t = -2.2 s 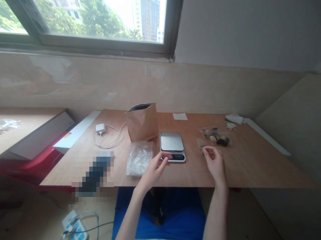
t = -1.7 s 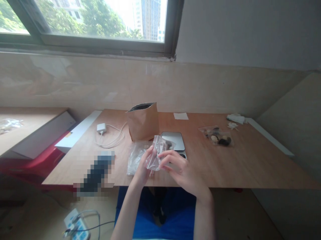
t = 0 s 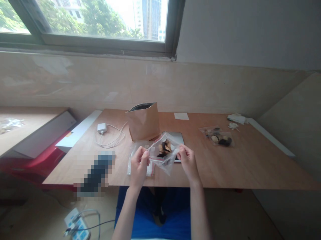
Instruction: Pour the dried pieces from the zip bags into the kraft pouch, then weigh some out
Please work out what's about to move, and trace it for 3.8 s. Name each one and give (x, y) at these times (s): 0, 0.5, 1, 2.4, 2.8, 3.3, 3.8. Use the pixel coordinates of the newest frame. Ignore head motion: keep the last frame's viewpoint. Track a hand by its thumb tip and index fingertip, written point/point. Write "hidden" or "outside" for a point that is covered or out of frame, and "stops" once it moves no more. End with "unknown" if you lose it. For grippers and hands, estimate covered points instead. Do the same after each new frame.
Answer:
clear zip bag with red seal: (164, 152) (157, 154) (158, 154) (157, 154) (155, 154) (152, 154) (150, 154)
left hand: (146, 150)/(147, 160) (154, 147)/(158, 148) (147, 147)/(152, 145) (152, 148)/(152, 154) (151, 148)/(150, 153) (144, 148)/(144, 149) (143, 148)/(141, 150)
right hand: (179, 146)/(182, 157) (168, 150)/(168, 160) (170, 148)/(164, 146) (155, 155)/(159, 139) (152, 155)/(156, 137) (151, 156)/(152, 141) (149, 157)/(152, 148)

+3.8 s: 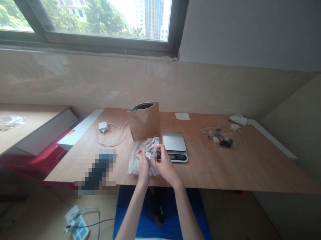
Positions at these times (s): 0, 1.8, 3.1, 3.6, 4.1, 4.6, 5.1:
kraft paper pouch: (145, 122) (145, 122) (144, 121) (144, 121) (145, 123) (146, 128) (146, 131)
handful of dark dried pieces: (159, 155) (161, 149) (143, 107) (143, 103) (143, 106) (148, 119) hidden
right hand: (150, 157)/(153, 148) (159, 148)/(161, 142) (148, 110)/(138, 106) (147, 104)/(139, 99) (147, 104)/(139, 103) (150, 121)/(145, 121) (150, 127)/(144, 127)

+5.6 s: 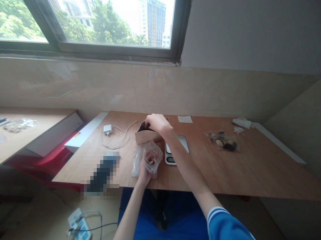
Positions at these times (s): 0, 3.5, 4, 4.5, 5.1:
kraft paper pouch: (149, 133) (150, 134) (147, 131) (149, 124) (149, 124)
right hand: (150, 127)/(146, 128) (149, 132)/(146, 130) (147, 123)/(145, 129) (152, 159)/(149, 163) (152, 172)/(149, 170)

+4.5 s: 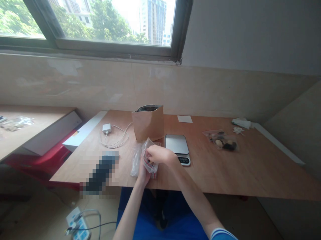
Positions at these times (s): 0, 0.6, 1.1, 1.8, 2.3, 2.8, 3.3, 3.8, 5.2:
clear zip bag with red seal: (150, 157) (151, 158) (150, 158) (151, 158) (151, 157) (151, 157) (151, 157) (150, 161) (169, 158)
small bunch of dark dried pieces: (150, 161) (149, 162) (150, 159) (154, 133) (158, 103) (151, 107) hidden hidden hidden
left hand: (146, 152)/(149, 150) (148, 154)/(150, 149) (147, 154)/(149, 151) (147, 152)/(149, 149) (147, 152)/(149, 149) (145, 152)/(149, 150) (146, 153)/(149, 150) (146, 152)/(149, 149) (167, 153)/(166, 155)
right hand: (151, 159)/(148, 163) (152, 171)/(148, 170) (148, 166)/(147, 162) (154, 138)/(151, 133) (155, 104)/(155, 99) (148, 109)/(147, 105) (144, 111)/(143, 113) (146, 133)/(147, 128) (180, 143)/(176, 139)

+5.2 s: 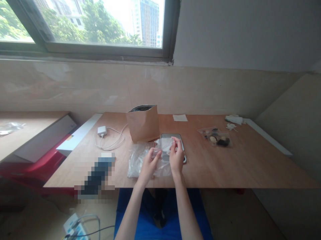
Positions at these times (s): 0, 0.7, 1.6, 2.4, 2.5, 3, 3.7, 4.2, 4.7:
clear zip bag with red seal: (164, 157) (145, 157) (142, 158) (139, 157) stops
clear zip bag with red seal: (219, 141) (219, 140) (217, 142) (173, 157) (172, 158) (160, 148) (159, 149) (165, 148) (161, 154)
handful of pale dried slices: hidden hidden hidden hidden hidden hidden hidden (168, 151) (158, 157)
left hand: (162, 152)/(161, 153) (145, 151)/(142, 151) (151, 160)/(151, 152) (167, 157)/(165, 156) (167, 157)/(164, 158) (161, 150)/(157, 157) (160, 150)/(157, 158) (148, 149)/(145, 158) (152, 149)/(159, 152)
right hand: (174, 141)/(171, 138) (206, 143)/(208, 138) (220, 143)/(220, 142) (178, 142)/(179, 142) (175, 142)/(176, 142) (160, 150)/(161, 158) (160, 152)/(161, 160) (182, 145)/(184, 154) (175, 149)/(174, 156)

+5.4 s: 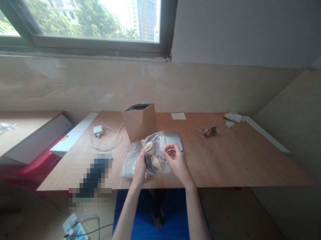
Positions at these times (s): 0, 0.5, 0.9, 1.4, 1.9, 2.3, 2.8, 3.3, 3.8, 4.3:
clear zip bag with red seal: (155, 154) (155, 157) (154, 156) (152, 153) (152, 153) (149, 154) stops
handful of pale dried slices: (153, 155) (156, 151) (155, 152) (158, 153) (162, 156) (160, 156) (160, 151) (147, 105) (137, 108) hidden
left hand: (144, 149)/(151, 148) (150, 152)/(153, 153) (146, 152)/(150, 149) (144, 151)/(150, 149) (145, 150)/(152, 149) (141, 150)/(149, 149) (139, 152)/(146, 152) stops
right hand: (163, 151)/(165, 150) (156, 165)/(157, 159) (155, 161)/(159, 159) (162, 155)/(158, 148) (168, 149)/(163, 152) (157, 154)/(157, 154) (155, 151)/(156, 149) (142, 103)/(145, 101) (135, 109)/(138, 110) (134, 97)/(138, 104)

